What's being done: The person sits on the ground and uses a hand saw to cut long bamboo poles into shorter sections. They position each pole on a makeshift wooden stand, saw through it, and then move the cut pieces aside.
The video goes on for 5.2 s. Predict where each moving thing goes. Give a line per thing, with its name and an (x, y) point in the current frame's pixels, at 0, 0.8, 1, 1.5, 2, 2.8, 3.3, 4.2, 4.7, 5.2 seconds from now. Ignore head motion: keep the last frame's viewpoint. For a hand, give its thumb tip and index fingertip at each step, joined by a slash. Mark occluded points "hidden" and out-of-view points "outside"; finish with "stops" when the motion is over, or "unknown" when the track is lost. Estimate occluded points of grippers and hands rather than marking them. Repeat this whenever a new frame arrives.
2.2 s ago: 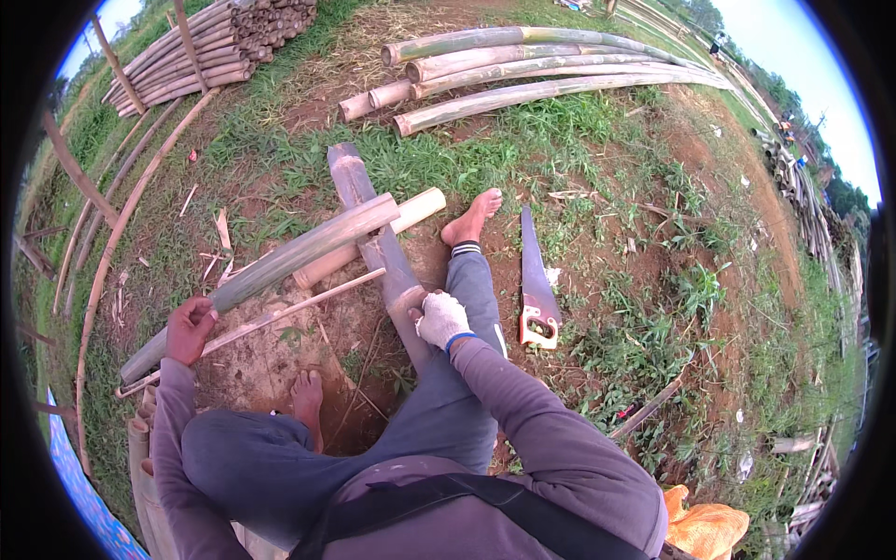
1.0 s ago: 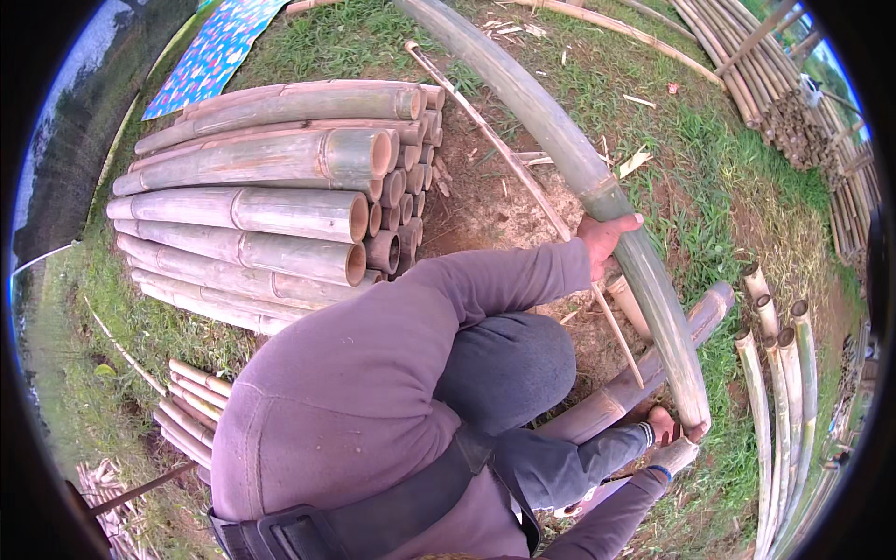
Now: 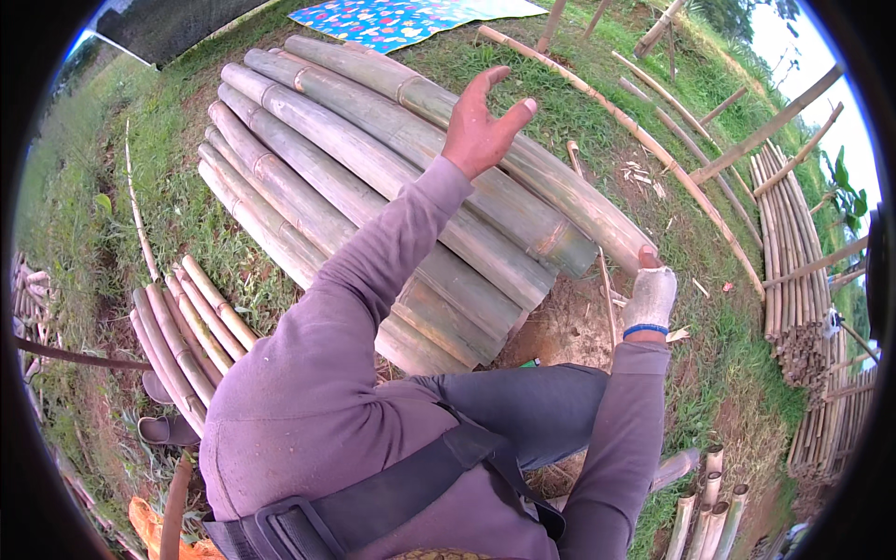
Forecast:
left hand: (519, 101)/(489, 69) (603, 197)/(621, 176) (678, 339)/(708, 326) (616, 432)/(631, 431) (610, 408)/(624, 404) (603, 373)/(617, 365) (663, 494)/(670, 517) (547, 549)/(544, 557) (545, 554)/(539, 559) (585, 522)/(573, 530)
right hand: (645, 243)/(635, 245) (562, 519)/(570, 530) (550, 525)/(559, 542) (548, 523)/(557, 543) (559, 523)/(563, 541) stops

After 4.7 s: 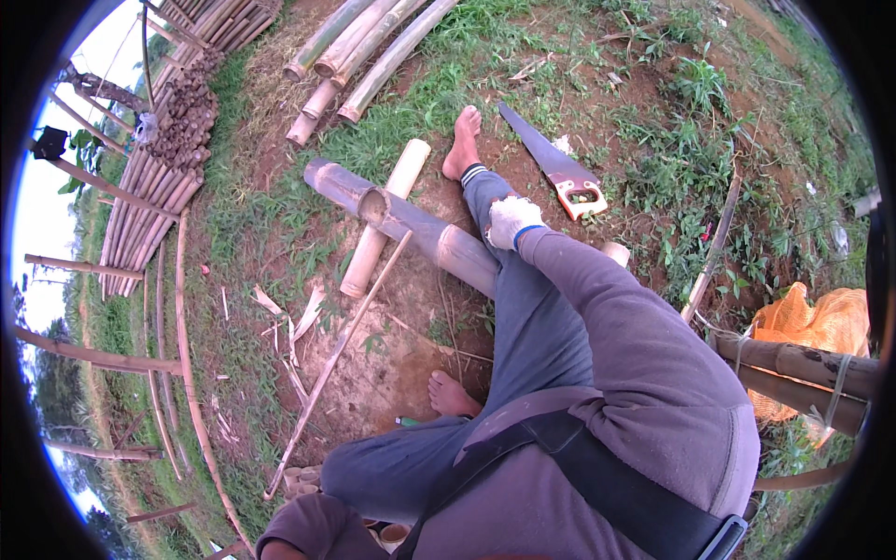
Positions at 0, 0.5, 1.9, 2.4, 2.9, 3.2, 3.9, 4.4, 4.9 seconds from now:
hand saw with orange handle: (557, 165) (557, 165) (557, 165) (553, 161) (547, 175) (542, 176) (461, 158) (346, 152) (414, 128)
left hand: (487, 526)/(504, 502) outside (350, 378)/(334, 342) (358, 375)/(344, 341) (362, 365)/(350, 331) (361, 366)/(349, 332) (360, 364)/(345, 329) (359, 356)/(344, 321) (362, 355)/(348, 318)
right hand: (495, 228)/(501, 206) (493, 228)/(500, 204) (479, 214)/(485, 197) (565, 214)/(578, 207) (568, 224)/(580, 218) (556, 204)/(567, 200) (480, 206)/(488, 186) (387, 167)/(389, 155) (463, 157)/(463, 146)

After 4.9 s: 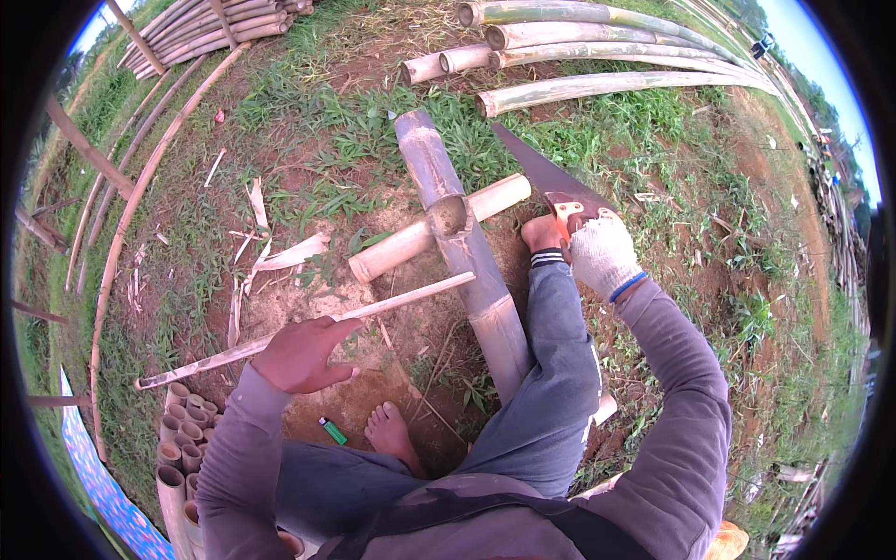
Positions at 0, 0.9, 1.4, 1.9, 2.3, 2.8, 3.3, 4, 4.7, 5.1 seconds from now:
hand saw with orange handle: (547, 178) (644, 191) (474, 133) (530, 159) (501, 151) (560, 168) (545, 231) (634, 344) (646, 330) (642, 336)
long green bamboo pole: (630, 83) (630, 83) (630, 83) (630, 83) (630, 83) (630, 83) (630, 83) (630, 83) (659, 126) (689, 145)
left hand: (352, 374)/(358, 323) (377, 358)/(388, 309) (371, 355)/(376, 305) (390, 345)/(398, 296) (387, 345)/(396, 298) (385, 340)/(392, 290) (409, 344)/(419, 299) (498, 211)/(503, 173) (543, 176)/(536, 143) (564, 211)/(547, 168)
right hand: (571, 248)/(576, 236) (646, 255)/(659, 242) (496, 182)/(504, 172) (554, 228)/(558, 217) (546, 214)/(548, 199) (594, 234)/(602, 217) (590, 314)/(598, 294) (577, 403)/(589, 391) (538, 254)/(548, 250) (539, 286)/(550, 287)

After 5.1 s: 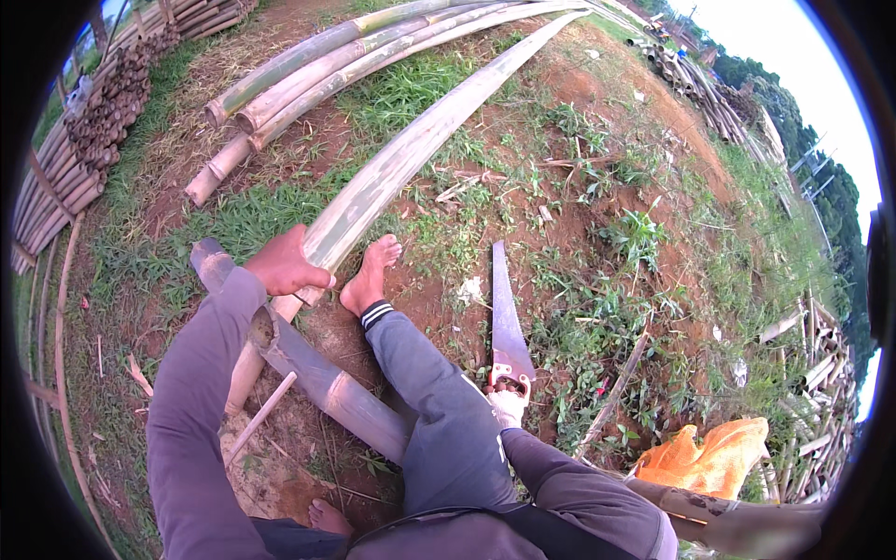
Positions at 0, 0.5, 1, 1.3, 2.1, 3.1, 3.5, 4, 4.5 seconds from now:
hand saw with orange handle: (507, 329) (469, 336) stops
long green bamboo pole: (434, 126) (237, 395) (212, 382) (104, 513) (155, 391) (140, 500) (139, 545) (153, 554) outside
thin split bamboo strip: (241, 441) (241, 441) (241, 441) (241, 441) (241, 441) (194, 515) (191, 533) (162, 535) (158, 558)
left hand: (325, 284)/(305, 244) (216, 547)/(196, 498) outside/(128, 520) (186, 512)/(141, 468) unknown
right hand: (377, 340)/(391, 334) (452, 322)/(457, 324) (239, 315)/(238, 310) (164, 439)/(174, 427) (159, 394)/(170, 381) (280, 402)/(268, 385) (259, 436)/(246, 422) (237, 442)/(210, 419) (192, 477)/(181, 461)

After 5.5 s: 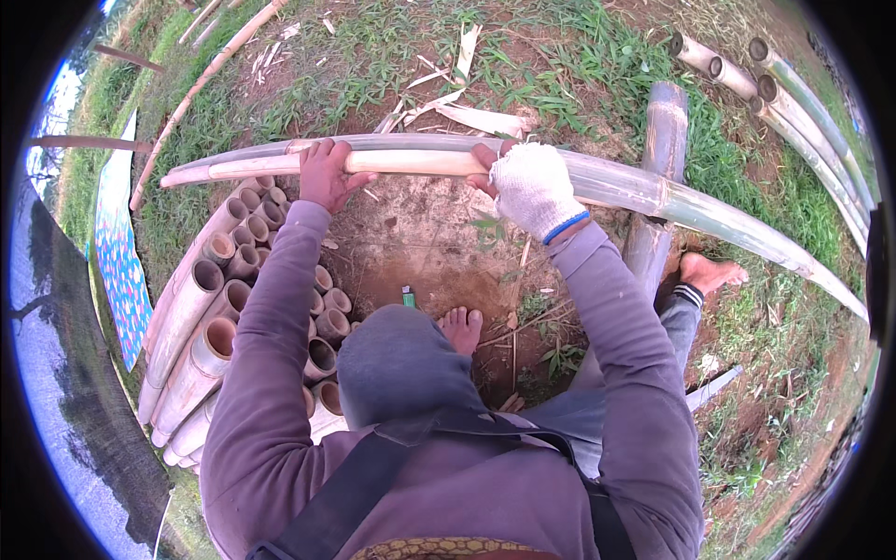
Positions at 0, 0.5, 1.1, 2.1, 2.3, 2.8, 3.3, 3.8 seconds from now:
hand saw with orange handle: (711, 388) (711, 388) (711, 388) (685, 414) (685, 413) (684, 415) (673, 427) (676, 417)
long green bamboo pole: (581, 175) (569, 162) (634, 183) (663, 190) (632, 174) (572, 168) (586, 162) (604, 175)
thin split bamboo strip: (336, 162) (388, 151) (426, 149) (467, 150) (417, 155) (351, 173) (348, 156) (354, 161)
left hand: (376, 178)/(347, 155) (458, 174)/(424, 146) (492, 183)/(511, 130) (498, 180)/(518, 122) (503, 171)/(514, 126) (480, 163)/(516, 141) (468, 158)/(487, 150) (503, 177)/(520, 160)
right hand: (477, 184)/(489, 160) (563, 185)/(572, 157) (568, 177)/(573, 150) (635, 413)/(632, 413) (638, 416)/(638, 413) (671, 371)/(674, 369) (704, 219)/(730, 229) (710, 246)/(740, 270)

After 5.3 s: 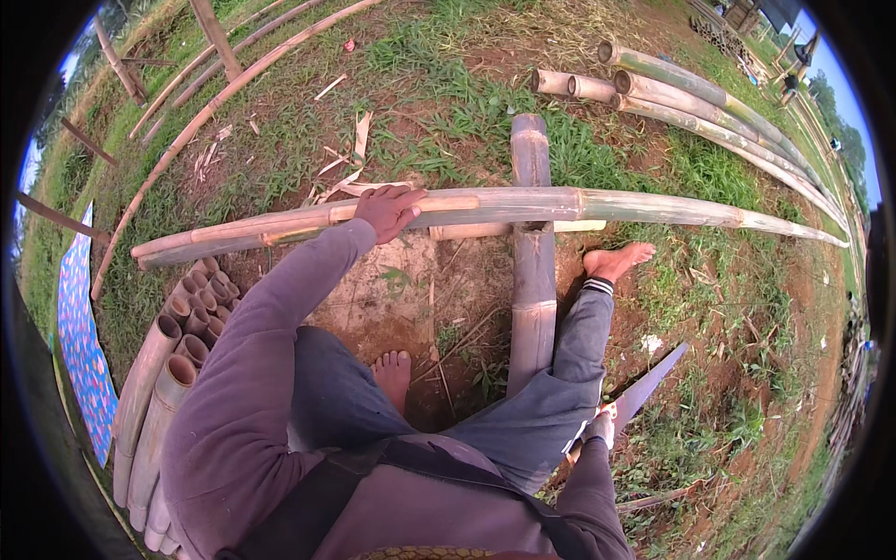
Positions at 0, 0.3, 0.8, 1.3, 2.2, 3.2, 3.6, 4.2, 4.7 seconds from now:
hand saw with orange handle: (637, 395) (655, 390) (519, 256) (488, 265) (490, 270) (482, 221) (484, 221) (482, 220) (479, 225)
long green bamboo pole: (518, 204) (500, 204) (508, 206) (503, 204) (485, 204) (452, 210) (452, 210) (452, 210) (441, 197)
thin split bamboo strip: (329, 216) (317, 218) (322, 216) (318, 216) (312, 218) (306, 221) (315, 246) (277, 271) (285, 273)
left hand: (411, 212)/(417, 194) (411, 215)/(417, 196) (416, 211)/(421, 194) (412, 212)/(416, 195) (417, 216)/(421, 197) (381, 247)/(386, 222) (399, 268)/(404, 256) (392, 271)/(393, 236) (391, 237)/(391, 195)
right hand: (587, 415)/(599, 417) (651, 393)/(652, 384) (520, 332)/(527, 328) (489, 330)/(505, 322) (496, 339)/(503, 336) (487, 273)/(502, 255) (492, 274)/(505, 257) (489, 278)/(505, 259) (483, 296)/(507, 268)

